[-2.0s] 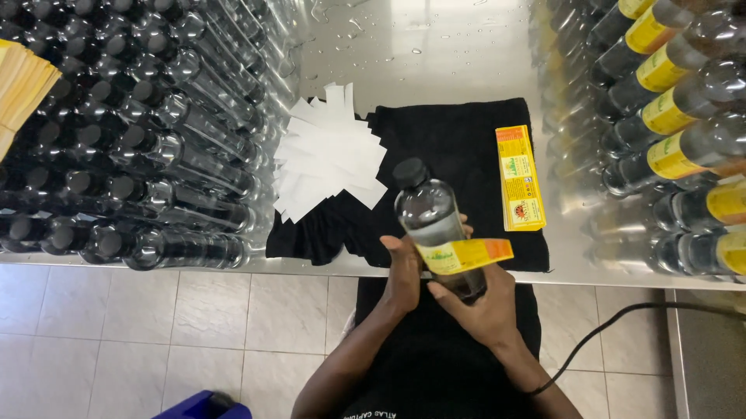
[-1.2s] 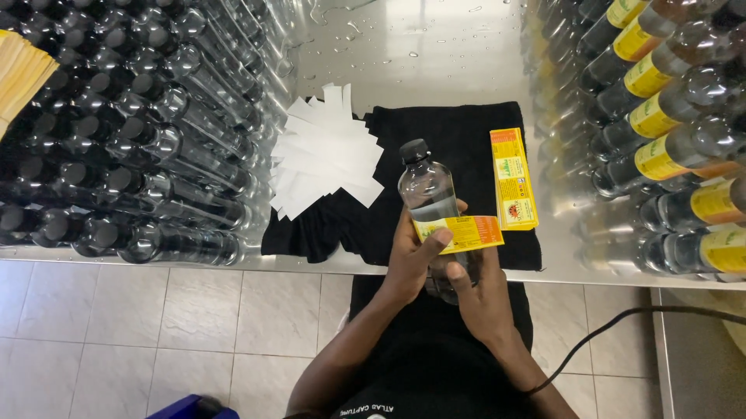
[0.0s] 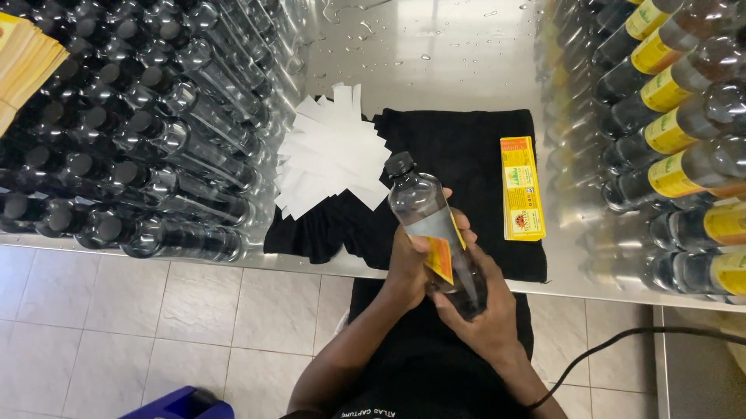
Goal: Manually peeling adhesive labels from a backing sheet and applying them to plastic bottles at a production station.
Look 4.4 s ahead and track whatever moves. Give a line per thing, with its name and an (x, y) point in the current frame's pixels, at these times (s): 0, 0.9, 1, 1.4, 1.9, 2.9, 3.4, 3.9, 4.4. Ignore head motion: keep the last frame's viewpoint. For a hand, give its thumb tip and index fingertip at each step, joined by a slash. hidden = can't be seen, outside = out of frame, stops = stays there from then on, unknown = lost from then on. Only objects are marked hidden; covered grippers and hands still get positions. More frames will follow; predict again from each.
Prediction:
clear plastic bottle with black cap: (436, 235) (444, 232) (445, 231) (437, 233) (431, 234) (432, 230) (472, 234) (651, 267) (691, 223)
yellow adhesive label: (437, 253) (442, 249) (442, 246) (440, 246) (436, 245) (438, 238) (476, 252) (629, 265) (669, 225)
left hand: (425, 245)/(448, 196) (454, 244)/(456, 193) (469, 256)/(460, 199) (442, 237)/(452, 195) (444, 234)/(441, 188) (455, 224)/(443, 195) (518, 278)/(479, 207) (579, 332)/(573, 239) (524, 284)/(515, 227)
right hand: (437, 299)/(473, 248) (441, 291)/(484, 250) (444, 291)/(486, 250) (439, 292)/(478, 251) (437, 289)/(476, 248) (444, 281)/(474, 247) (465, 287)/(507, 240) (588, 265)/(643, 257) (622, 237)/(710, 247)

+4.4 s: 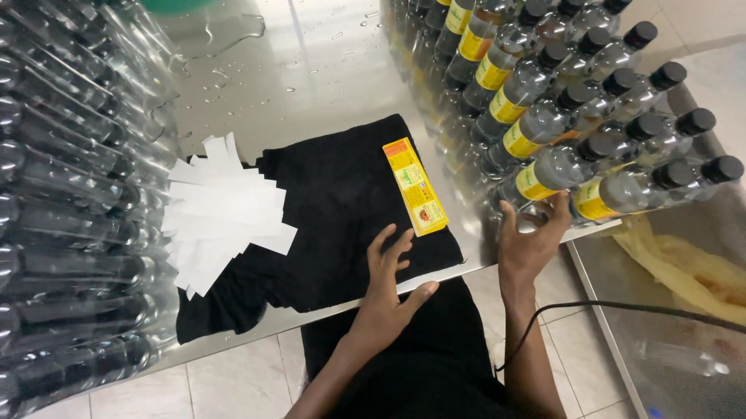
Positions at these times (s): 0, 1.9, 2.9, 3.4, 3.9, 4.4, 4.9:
yellow adhesive label: (414, 186) (414, 186) (405, 187) (413, 193) (414, 232) (415, 276) (369, 243)
white label backing strip: hidden hidden hidden (411, 202) (410, 244) (411, 286) (367, 248)
left hand: (434, 283)/(411, 232) outside/(120, 2) (368, 225)/(338, 225) (355, 215)/(332, 183) (375, 251)/(375, 242) (400, 276)/(402, 259) (316, 251)/(312, 228)
right hand: (504, 204)/(564, 192) (436, 218)/(441, 200) (427, 236)/(414, 225) (457, 234)/(469, 218) (417, 259)/(427, 239) (408, 271)/(408, 255) (437, 278)/(433, 278)

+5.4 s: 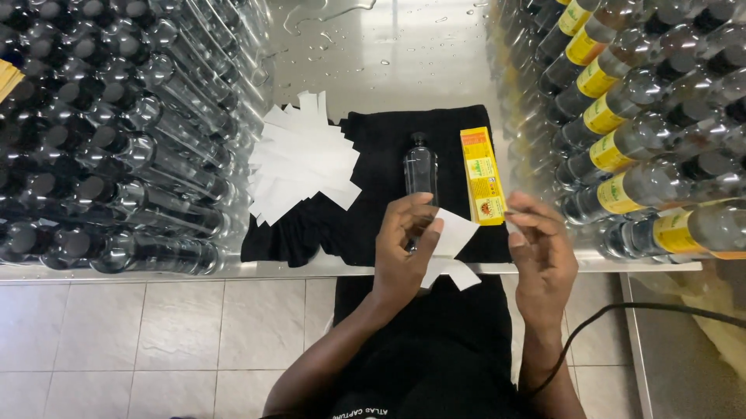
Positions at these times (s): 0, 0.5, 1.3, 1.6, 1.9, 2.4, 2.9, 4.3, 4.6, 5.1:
clear plastic bottle with black cap: (421, 186) (421, 186) (421, 186) (421, 186) (421, 186) (421, 186) (437, 183) (423, 191) stops
yellow adhesive label: (446, 241) (472, 234) (462, 218) (489, 191) (427, 201) (365, 207) (359, 201) (432, 201) (430, 197) (433, 195)
white label backing strip: (449, 241) (470, 235) (377, 190) (287, 135) hidden hidden hidden hidden hidden hidden
left hand: (437, 225)/(427, 195) (448, 261)/(443, 249) (332, 176)/(349, 186) (247, 121)/(229, 106) (371, 206)/(396, 195) (334, 199)/(328, 189) (335, 190)/(327, 186) (408, 192)/(399, 188) (405, 184)/(400, 179) (409, 181)/(403, 178)
right hand: (516, 233)/(515, 219) (520, 226)/(536, 213) (511, 239)/(518, 208) (533, 225)/(530, 207) (465, 245)/(442, 243) (453, 229)/(460, 203) (424, 226)/(460, 192) (446, 187)/(448, 202) (447, 182)/(450, 194) (451, 185)/(456, 196)

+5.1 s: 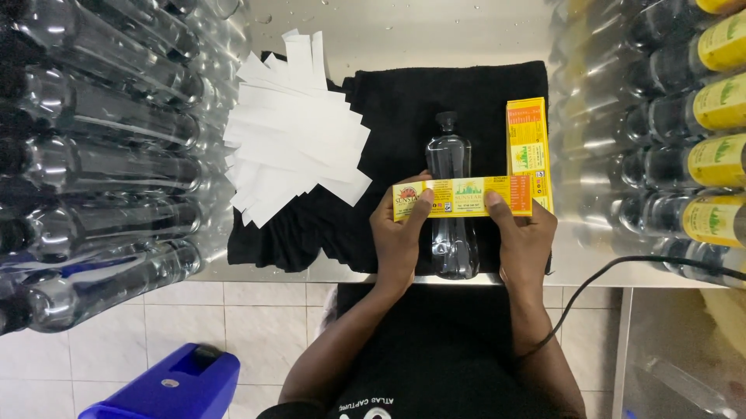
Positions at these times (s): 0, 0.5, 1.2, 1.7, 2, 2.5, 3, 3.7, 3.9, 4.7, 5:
clear plastic bottle with black cap: (452, 198) (452, 198) (452, 198) (452, 198) (452, 198) (452, 198) (449, 204) (503, 247) (459, 252) (431, 300) (432, 288)
yellow adhesive label: (462, 197) (462, 195) (462, 195) (463, 195) (461, 194) (461, 195) (450, 208) (494, 280) (461, 276) (445, 320) (438, 303)
left hand: (436, 194)/(426, 179) (436, 192)/(429, 178) (435, 192)/(427, 180) (434, 192)/(426, 180) (434, 193)/(426, 181) (439, 193)/(426, 179) (432, 207)/(417, 187) (460, 326)/(465, 267) (404, 283)/(445, 239) (406, 318)/(463, 293) (433, 326)/(464, 269)
right hand: (489, 192)/(491, 201) (488, 189)/(491, 196) (490, 187)/(492, 193) (489, 188)/(491, 194) (487, 187)/(490, 193) (481, 191)/(487, 190) (463, 249)/(493, 203) (447, 275)/(517, 242) (461, 272)/(517, 258) (450, 307)/(483, 280) (441, 312)/(481, 281)

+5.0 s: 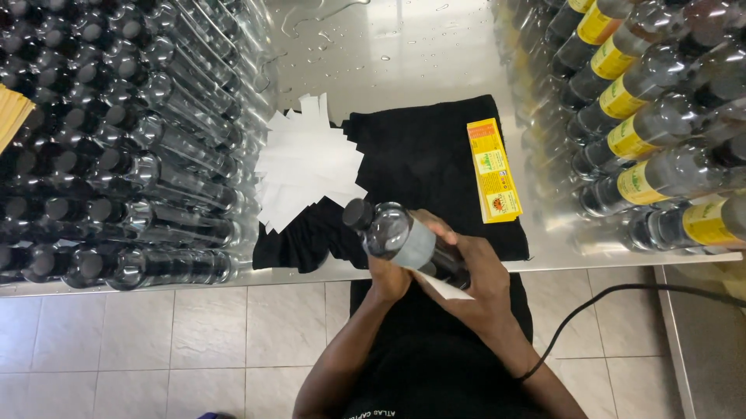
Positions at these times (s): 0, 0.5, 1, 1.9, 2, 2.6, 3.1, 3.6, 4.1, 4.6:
clear plastic bottle with black cap: (408, 244) (430, 211) (417, 214) (415, 220) (417, 219) (407, 221) (418, 221) (420, 218) (424, 223) (463, 232)
yellow adhesive label: (413, 254) (444, 233) (428, 233) (423, 236) (424, 236) (415, 233) (424, 231) (425, 224) (430, 229) (480, 246)
left hand: (403, 258)/(429, 223) (400, 231)/(439, 197) (416, 234)/(427, 192) (419, 224)/(416, 191) (420, 229)/(421, 192) (407, 222)/(412, 185) (457, 243)/(422, 193) (454, 227)/(417, 185) (401, 203)/(425, 191) (513, 289)/(467, 215)
right hand: (420, 270)/(447, 237) (427, 267)/(453, 234) (423, 275)/(443, 237) (427, 272)/(463, 231) (428, 269)/(466, 232) (427, 266)/(456, 231) (439, 262)/(462, 233) (442, 263)/(459, 238) (444, 255)/(458, 241) (467, 262)/(500, 231)

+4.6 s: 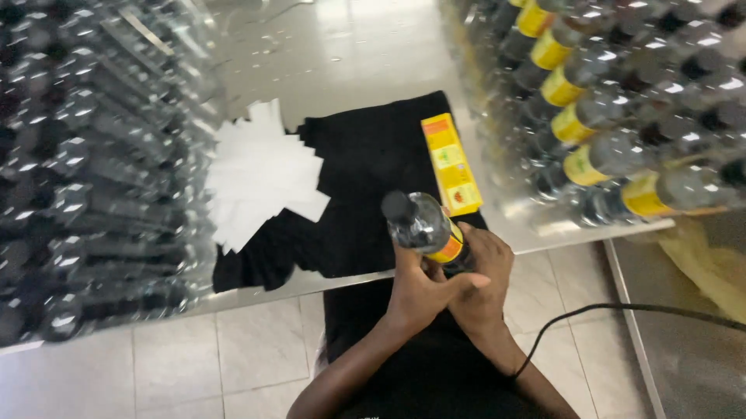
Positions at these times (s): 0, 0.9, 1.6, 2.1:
clear plastic bottle with black cap: (429, 232) (618, 208) (609, 203) (609, 203)
yellow adhesive label: (446, 244) (598, 211) stops
left hand: (482, 284)/(430, 214) (518, 279)/(495, 216) (381, 179)/(374, 151) (348, 184)/(329, 148)
right hand: (436, 260)/(464, 226) (560, 223)/(626, 223) (425, 264)/(425, 250) (374, 296)/(363, 278)

